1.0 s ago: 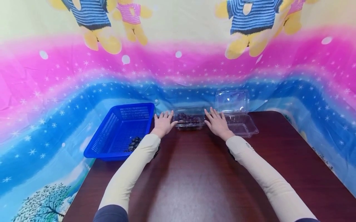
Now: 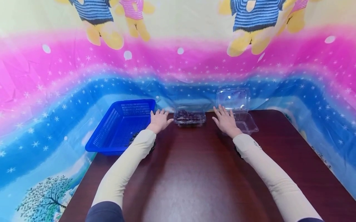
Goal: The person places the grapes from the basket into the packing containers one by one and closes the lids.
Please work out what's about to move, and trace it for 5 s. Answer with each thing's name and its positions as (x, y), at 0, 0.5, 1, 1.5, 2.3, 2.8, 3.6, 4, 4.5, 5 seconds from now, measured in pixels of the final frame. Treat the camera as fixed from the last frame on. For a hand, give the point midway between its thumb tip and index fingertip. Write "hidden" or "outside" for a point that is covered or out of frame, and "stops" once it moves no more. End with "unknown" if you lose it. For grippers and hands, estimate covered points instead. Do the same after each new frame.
left hand: (172, 115) (169, 115) (165, 115) (160, 116) (158, 117) (153, 119) unknown

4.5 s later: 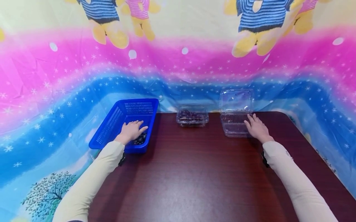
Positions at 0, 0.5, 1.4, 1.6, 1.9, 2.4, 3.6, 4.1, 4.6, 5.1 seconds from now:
left hand: (146, 124) (145, 128) (142, 132) unknown
right hand: (249, 118) (249, 118) (256, 118) stops

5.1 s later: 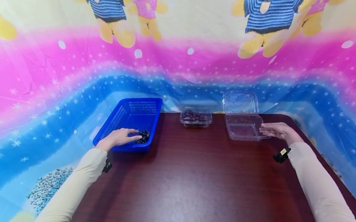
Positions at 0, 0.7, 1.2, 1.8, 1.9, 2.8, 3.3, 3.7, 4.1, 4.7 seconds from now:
empty clear plastic clamshell container: (243, 120) (244, 119) (244, 119) (245, 119) (245, 119) (242, 119) (241, 119) (239, 119) (237, 119) (233, 120)
right hand: (263, 125) (266, 124) (267, 124) (269, 125) (269, 125) (266, 125) (263, 125) (262, 125) (260, 125) (256, 125)

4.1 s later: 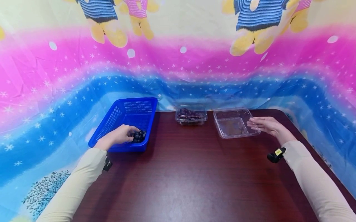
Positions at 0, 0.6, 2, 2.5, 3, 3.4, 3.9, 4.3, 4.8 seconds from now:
bunch of dark grapes: (138, 136) (137, 135) (134, 133) (131, 132) stops
empty clear plastic clamshell container: (231, 116) (227, 116) (219, 120) (215, 121) (212, 122) (210, 123) (208, 125) (207, 126) (203, 128)
left hand: (138, 135) (137, 132) (132, 125) (130, 122) stops
right hand: (253, 120) (249, 121) (240, 123) (236, 124) (233, 126) (231, 127) (229, 128) (227, 129) (224, 131)

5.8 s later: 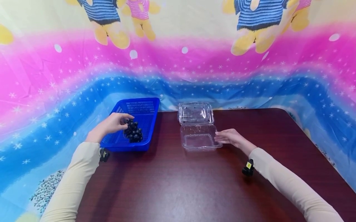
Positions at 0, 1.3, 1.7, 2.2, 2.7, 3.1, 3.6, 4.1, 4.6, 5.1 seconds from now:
bunch of dark grapes: (133, 131) (134, 131) (135, 131) (136, 131) (136, 131) (136, 131) (136, 129) (136, 128) (139, 127) (141, 126)
left hand: (132, 122) (133, 121) (133, 122) (134, 122) (134, 122) (134, 122) (135, 118) (134, 117) (137, 115) (140, 114)
right hand: (218, 135) (216, 137) (215, 137) (215, 137) (215, 134) (215, 133) (214, 131) (213, 133) (212, 134) (211, 135)

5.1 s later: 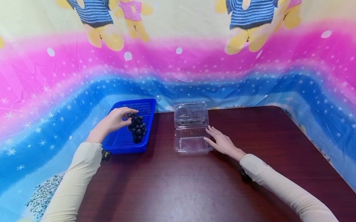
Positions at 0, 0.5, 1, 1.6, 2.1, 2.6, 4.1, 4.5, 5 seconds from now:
bunch of dark grapes: (137, 128) (138, 126) (141, 125) (143, 121) (145, 118) (148, 116) (160, 117) (163, 118) (167, 120)
left hand: (135, 116) (138, 114) (140, 112) (142, 109) (143, 105) (147, 103) (160, 103) (164, 105) (168, 107)

